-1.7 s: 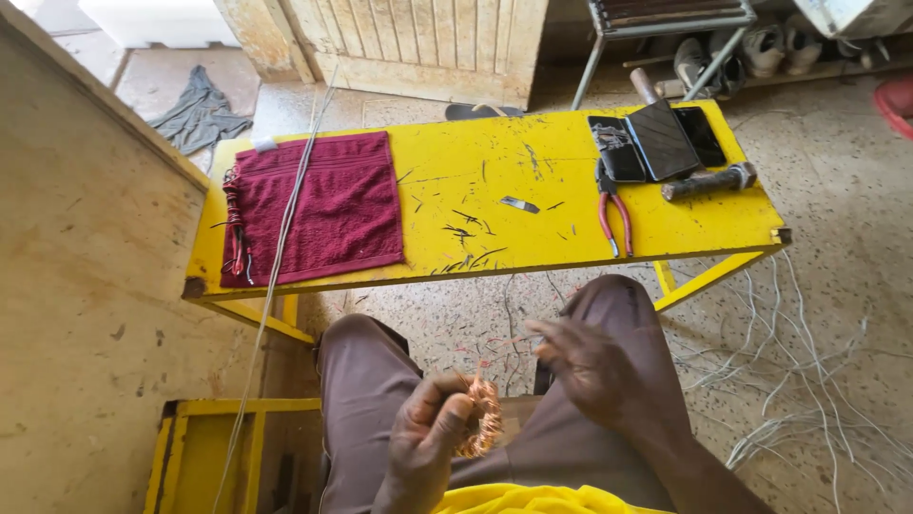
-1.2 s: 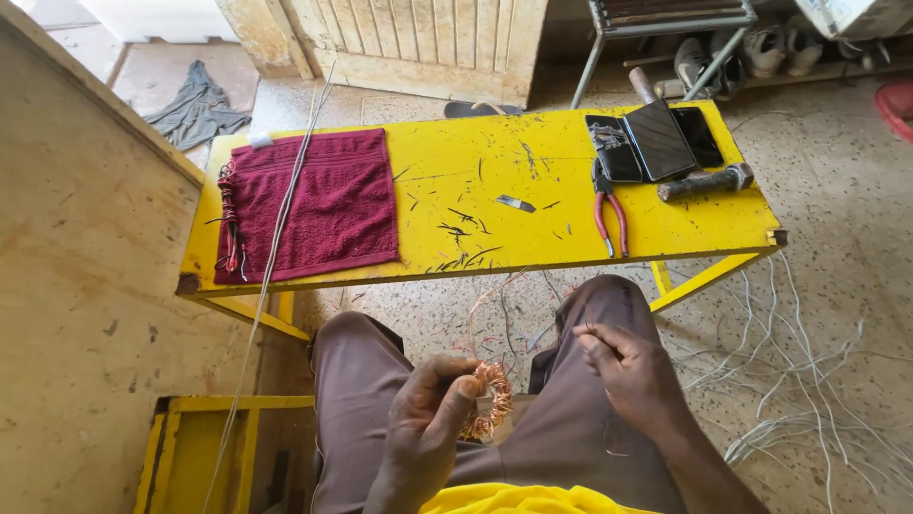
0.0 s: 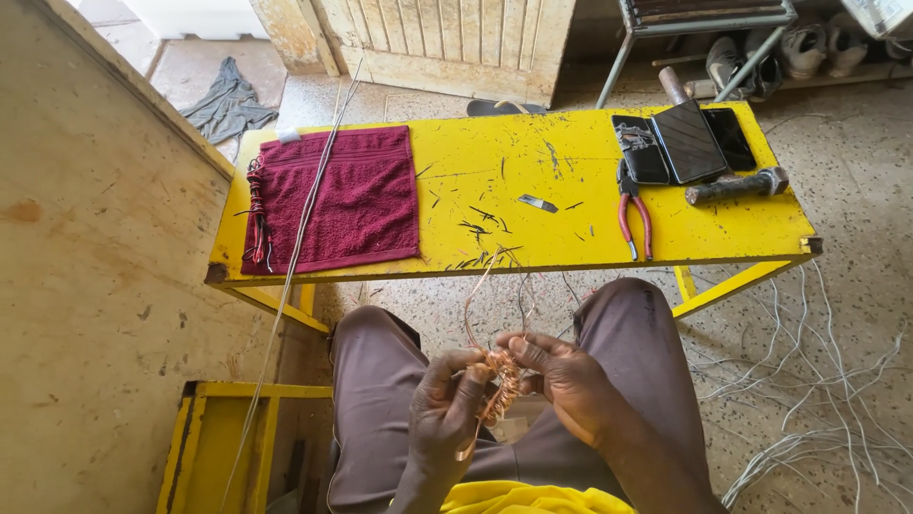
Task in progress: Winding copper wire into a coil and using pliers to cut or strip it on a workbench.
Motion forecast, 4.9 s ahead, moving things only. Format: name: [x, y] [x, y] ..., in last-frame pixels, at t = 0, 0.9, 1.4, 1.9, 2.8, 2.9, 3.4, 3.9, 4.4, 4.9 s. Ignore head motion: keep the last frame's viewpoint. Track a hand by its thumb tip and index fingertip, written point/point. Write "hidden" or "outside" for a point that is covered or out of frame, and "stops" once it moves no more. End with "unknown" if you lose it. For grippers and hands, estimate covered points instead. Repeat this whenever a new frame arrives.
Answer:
copper wire coil: [496, 385] [455, 345] [465, 324] [416, 305] [480, 349] [483, 344] [493, 378] [546, 419] [556, 478] [464, 406]
left hand: [480, 376]/[486, 371] [443, 330]/[445, 336] [449, 307]/[449, 317] [406, 291]/[408, 297] [442, 342]/[432, 329] [467, 339]/[454, 326] [477, 327]/[485, 339] [542, 383]/[539, 394] [544, 433]/[548, 449] [463, 368]/[479, 388]
right hand: [518, 343]/[500, 342] [438, 431]/[434, 431] [405, 455]/[418, 479] [623, 428]/[579, 440] [442, 405]/[427, 391] [453, 379]/[440, 380] [501, 337]/[482, 349] [610, 274]/[626, 307] [633, 310]/[639, 350] [743, 284]/[712, 263]

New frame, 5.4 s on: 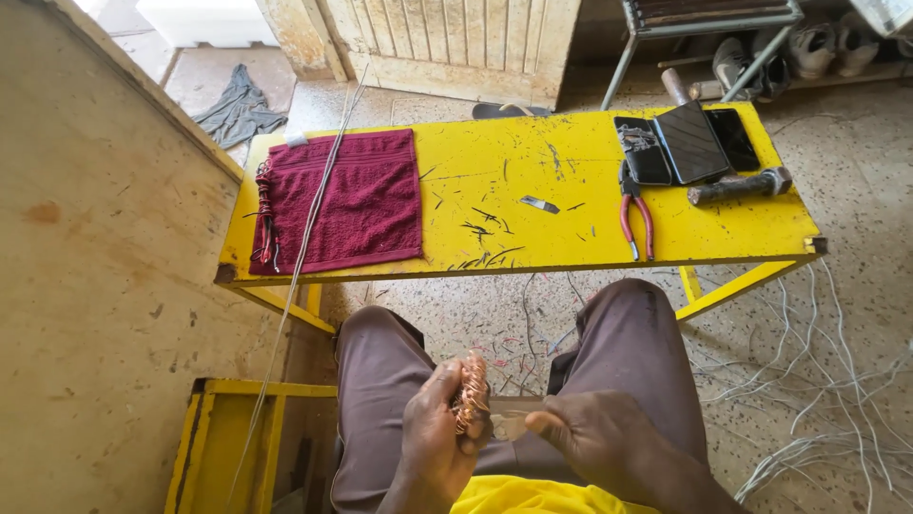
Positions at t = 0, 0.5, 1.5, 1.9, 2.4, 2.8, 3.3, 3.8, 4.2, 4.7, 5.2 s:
copper wire coil: [471, 394] [497, 403] [509, 383] [465, 357] [466, 342] [476, 339] [454, 341] [479, 354] [461, 339] [468, 362] [475, 370]
left hand: [452, 367]/[467, 375] [488, 370]/[497, 385] [491, 354]/[502, 371] [450, 332]/[461, 345] [453, 306]/[452, 332] [460, 302]/[461, 328] [436, 296]/[447, 323] [466, 314]/[460, 336] [442, 310]/[466, 331] [449, 316]/[480, 341] [454, 323]/[484, 349]
right hand: [526, 427]/[554, 450] [554, 427]/[545, 428] [525, 402]/[520, 364] [465, 430]/[465, 428] [458, 393]/[458, 416] [408, 453]/[417, 463] [455, 450]/[440, 406] [406, 432]/[386, 422] [422, 418]/[416, 401] [490, 378]/[487, 375] [494, 388]/[492, 383]

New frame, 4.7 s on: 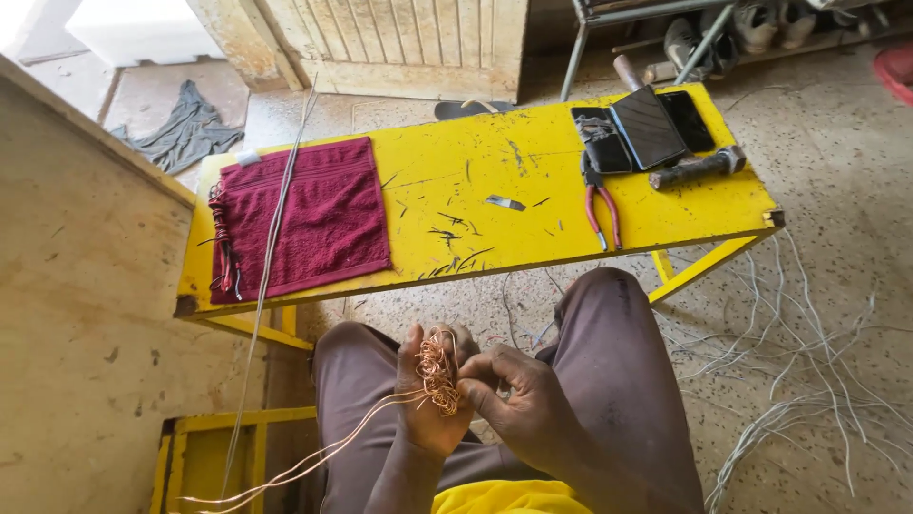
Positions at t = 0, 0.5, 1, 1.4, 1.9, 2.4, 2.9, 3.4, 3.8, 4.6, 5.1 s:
copper wire coil: [438, 376] [447, 383] [434, 391] [443, 391] [467, 392] [479, 416] [457, 414] [459, 401] [466, 386] [489, 429] [470, 435]
left hand: [414, 329]/[448, 353] [421, 335]/[454, 359] [404, 342]/[442, 369] [413, 341]/[450, 370] [440, 361]/[452, 363] [466, 370]/[454, 374] [446, 353]/[436, 367] [462, 364]/[449, 361] [468, 346]/[455, 363] [482, 377]/[487, 389] [466, 373]/[479, 382]
right hand: [462, 389]/[459, 386] [466, 399]/[464, 394] [464, 417]/[459, 405] [465, 407]/[477, 397] [473, 404]/[461, 405] [472, 409]/[463, 406] [451, 430]/[437, 408] [472, 350]/[444, 339] [489, 384]/[456, 383] [578, 362]/[558, 329] [564, 444]/[546, 430]

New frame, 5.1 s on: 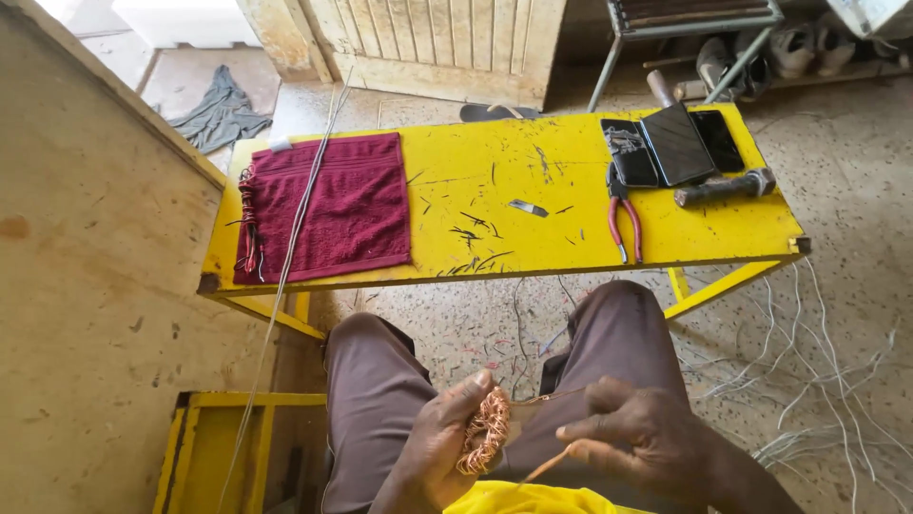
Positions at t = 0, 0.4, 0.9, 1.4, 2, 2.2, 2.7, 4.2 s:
copper wire coil: [485, 431] [508, 424] [529, 421] [522, 399] [487, 380] [480, 399] [471, 359] [522, 479]
left hand: [485, 370]/[497, 380] [515, 370]/[514, 391] [533, 361]/[534, 383] [498, 346]/[521, 355] [481, 351]/[496, 345] [477, 352]/[486, 354] [455, 323]/[458, 340] [530, 415]/[533, 439]
right hand: [579, 448]/[560, 433] [600, 415]/[587, 395] [613, 412]/[597, 392] [532, 414]/[536, 414] [477, 389]/[479, 367] [471, 394]/[470, 379] [450, 446]/[440, 428] [727, 273]/[737, 318]

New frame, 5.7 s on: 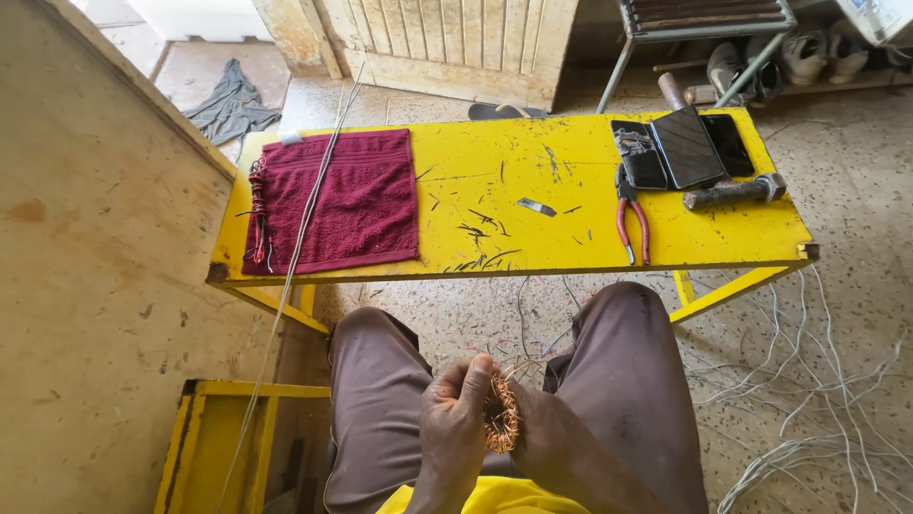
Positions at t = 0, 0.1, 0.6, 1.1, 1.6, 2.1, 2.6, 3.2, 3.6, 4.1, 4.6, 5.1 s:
copper wire coil: [501, 414] [502, 418] [481, 404] [503, 403] [501, 407] [500, 391] [481, 373] [482, 374] [510, 397] [536, 438] [502, 414] [482, 389]
left hand: [485, 363]/[499, 381] [485, 365]/[498, 382] [466, 357]/[477, 370] [477, 361]/[494, 375] [466, 360]/[497, 363] [477, 343]/[479, 367] [460, 332]/[468, 358] [474, 322]/[474, 352] [499, 334]/[500, 386] [538, 391]/[549, 415] [505, 354]/[509, 392] [475, 339]/[485, 364]
right hand: [480, 414]/[470, 393] [472, 427]/[472, 364] [576, 382]/[570, 345] [503, 384]/[484, 364] [502, 368]/[484, 346] [495, 408]/[493, 381] [497, 392]/[486, 358] [496, 371]/[500, 428] [666, 295]/[655, 353] [583, 305]/[576, 285] [584, 336]/[583, 287] [548, 369]/[538, 351]

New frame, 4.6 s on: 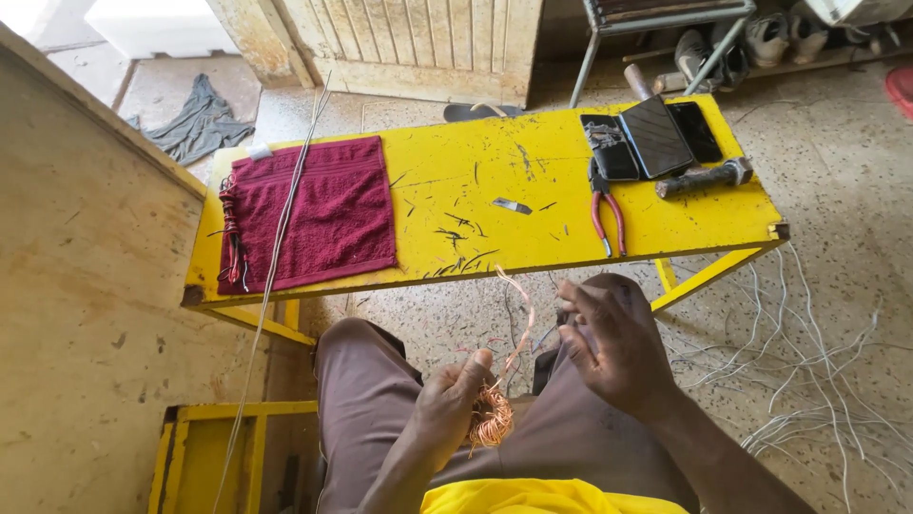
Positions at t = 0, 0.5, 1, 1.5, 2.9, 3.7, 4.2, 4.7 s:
copper wire coil: [488, 417] [467, 393] [513, 402] [524, 408] [525, 400] [510, 409] [488, 375] [490, 383]
left hand: [487, 356]/[493, 394] [457, 343]/[469, 367] [486, 347]/[504, 378] [492, 353]/[506, 383] [497, 354]/[505, 379] [488, 357]/[505, 380] [464, 337]/[470, 367] [470, 335]/[483, 367]
right hand: [564, 333]/[559, 285] [532, 368]/[521, 351] [555, 331]/[549, 323] [545, 342]/[545, 331] [543, 337]/[545, 326] [524, 367]/[523, 358] [515, 382]/[508, 330] [483, 359]/[477, 355]

